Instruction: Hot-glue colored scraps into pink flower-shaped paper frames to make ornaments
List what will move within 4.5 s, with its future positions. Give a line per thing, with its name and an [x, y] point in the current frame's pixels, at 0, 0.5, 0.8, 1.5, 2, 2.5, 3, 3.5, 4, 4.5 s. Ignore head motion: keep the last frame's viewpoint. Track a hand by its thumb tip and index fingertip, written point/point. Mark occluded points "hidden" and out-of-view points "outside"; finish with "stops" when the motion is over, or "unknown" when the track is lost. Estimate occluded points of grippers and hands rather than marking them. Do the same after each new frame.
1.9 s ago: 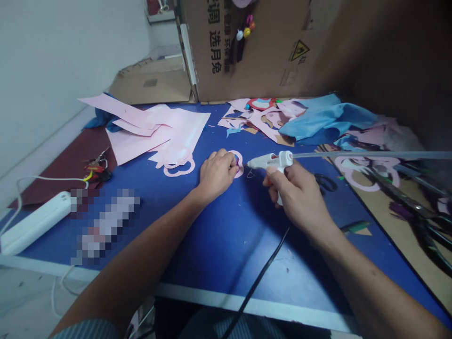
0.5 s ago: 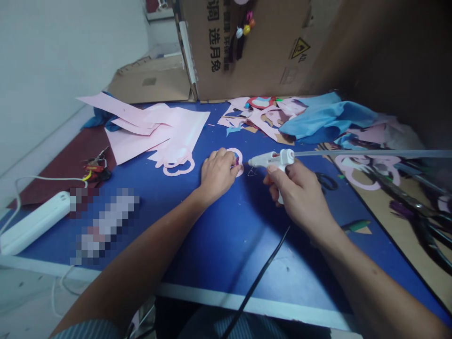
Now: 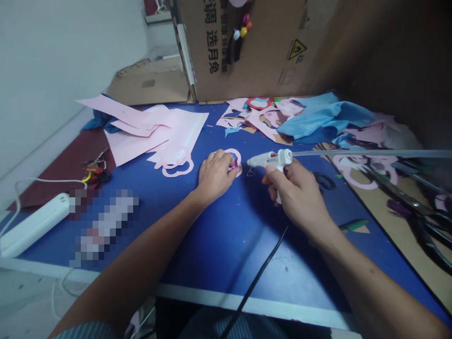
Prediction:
left hand: [235, 168]/[233, 168] [225, 166]/[233, 163] [241, 184]/[236, 164] [241, 186]/[238, 166] [232, 179]/[235, 168] [223, 182]/[234, 178] [220, 180]/[230, 171] [224, 177]/[231, 175] [226, 173]/[229, 178] [225, 174]/[228, 179]
right hand: [265, 164]/[267, 174] [265, 163]/[268, 176] [267, 161]/[269, 175] [267, 162]/[268, 177] [267, 162]/[268, 176] [268, 160]/[269, 176] [267, 162]/[269, 177] [265, 163]/[268, 178] [264, 163]/[267, 178] [257, 171]/[262, 184]

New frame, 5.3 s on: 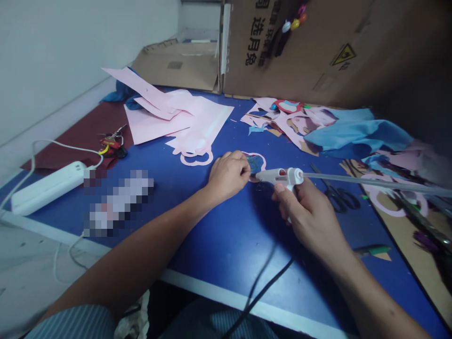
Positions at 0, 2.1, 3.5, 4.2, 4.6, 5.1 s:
white hot glue gun: [285, 179] [286, 180] [312, 172] [318, 168] stops
left hand: [245, 170]/[246, 178] [243, 172]/[246, 178] [236, 176]/[251, 175] [255, 200]/[256, 171] [258, 203]/[259, 174] [259, 190]/[257, 179]
right hand: [276, 182]/[276, 194] [279, 183]/[277, 192] [300, 171]/[296, 189] [309, 167]/[301, 185] stops

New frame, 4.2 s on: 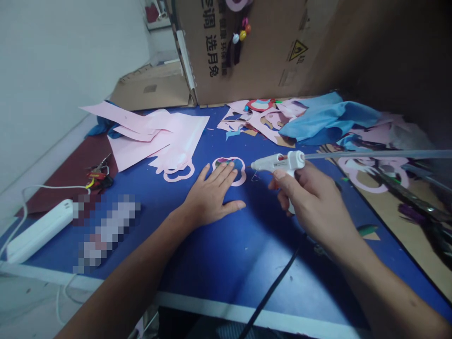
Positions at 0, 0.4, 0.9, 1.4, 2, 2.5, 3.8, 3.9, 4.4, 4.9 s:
pink flower frame with colored scraps: [230, 171] [229, 171] [227, 176] [230, 180] [228, 179] [230, 185] [224, 186] stops
left hand: [242, 204]/[239, 174] [246, 206]/[243, 177] [242, 194]/[241, 182] [227, 191]/[240, 179] [250, 205]/[247, 180] [234, 187]/[234, 165] [251, 198]/[244, 173] [251, 198]/[244, 173] [235, 178]/[230, 159] [217, 165]/[218, 151]

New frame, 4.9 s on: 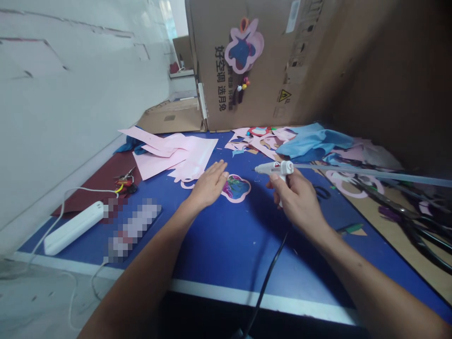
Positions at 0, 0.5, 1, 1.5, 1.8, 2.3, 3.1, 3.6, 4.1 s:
white hot glue gun: [278, 170] [279, 170] [276, 168] [262, 173] [257, 172] [218, 159] [209, 162] [227, 175] [234, 174]
pink flower frame with colored scraps: [235, 188] [235, 188] [235, 188] [235, 188] [235, 188] [235, 188] [242, 194] [260, 169] [258, 179]
left hand: [228, 174]/[228, 164] [245, 195]/[242, 181] [247, 185]/[246, 192] [266, 200]/[258, 206] [273, 204]/[260, 204] [230, 178]/[224, 185] [226, 178]/[220, 183] [238, 196]/[230, 202] [231, 184]/[227, 186]
right hand: [271, 173]/[271, 184] [270, 172]/[270, 184] [268, 171]/[263, 180] [258, 175]/[252, 180] [254, 178]/[248, 181] [249, 188]/[252, 181] [247, 193]/[252, 190] [260, 165]/[270, 166] [262, 173]/[268, 177]

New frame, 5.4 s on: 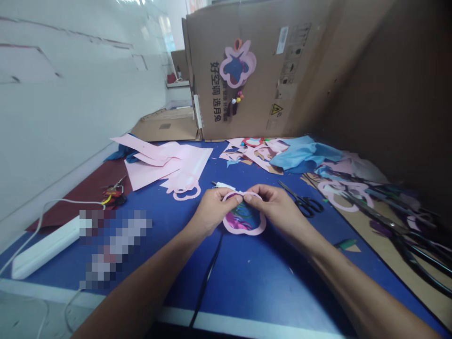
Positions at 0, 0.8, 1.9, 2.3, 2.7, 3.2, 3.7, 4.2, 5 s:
pink flower frame with colored scraps: [244, 214] [244, 218] [242, 216] [243, 217] [245, 215] [242, 208] [243, 201] [241, 198] [244, 211]
left hand: [247, 198]/[242, 201] [246, 199]/[244, 204] [245, 197]/[240, 204] [245, 198]/[242, 204] [249, 199]/[241, 201] [245, 193]/[236, 196] [240, 188]/[234, 193] [240, 190]/[233, 194] [245, 198]/[242, 199]
right hand: [241, 195]/[246, 200] [239, 196]/[245, 202] [241, 194]/[246, 201] [242, 193]/[245, 201] [242, 192]/[247, 199] [244, 190]/[249, 198] [246, 187]/[251, 196] [246, 188]/[248, 192] [241, 193]/[244, 199]

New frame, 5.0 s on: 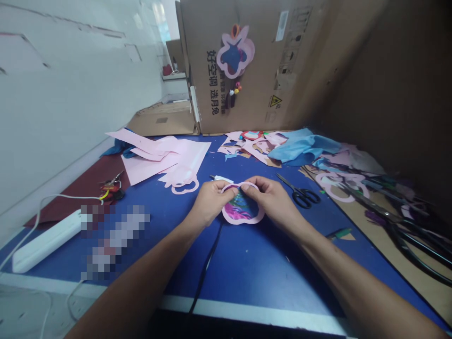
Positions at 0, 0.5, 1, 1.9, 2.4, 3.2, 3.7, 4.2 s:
pink flower frame with colored scraps: [242, 203] [241, 201] [244, 204] [238, 188] [237, 183] [236, 177] [234, 179] [230, 184]
left hand: [243, 191]/[240, 192] [240, 189]/[237, 190] [245, 188]/[240, 191] [234, 177]/[230, 185] [241, 182]/[239, 187] [242, 182]/[240, 190] [235, 176]/[232, 179] [230, 175]/[226, 179]
right hand: [239, 185]/[242, 191] [241, 182]/[245, 191] [239, 184]/[243, 190] [252, 172]/[257, 190] [245, 178]/[252, 191] [241, 181]/[248, 192] [239, 185]/[246, 195] [239, 186]/[247, 195]

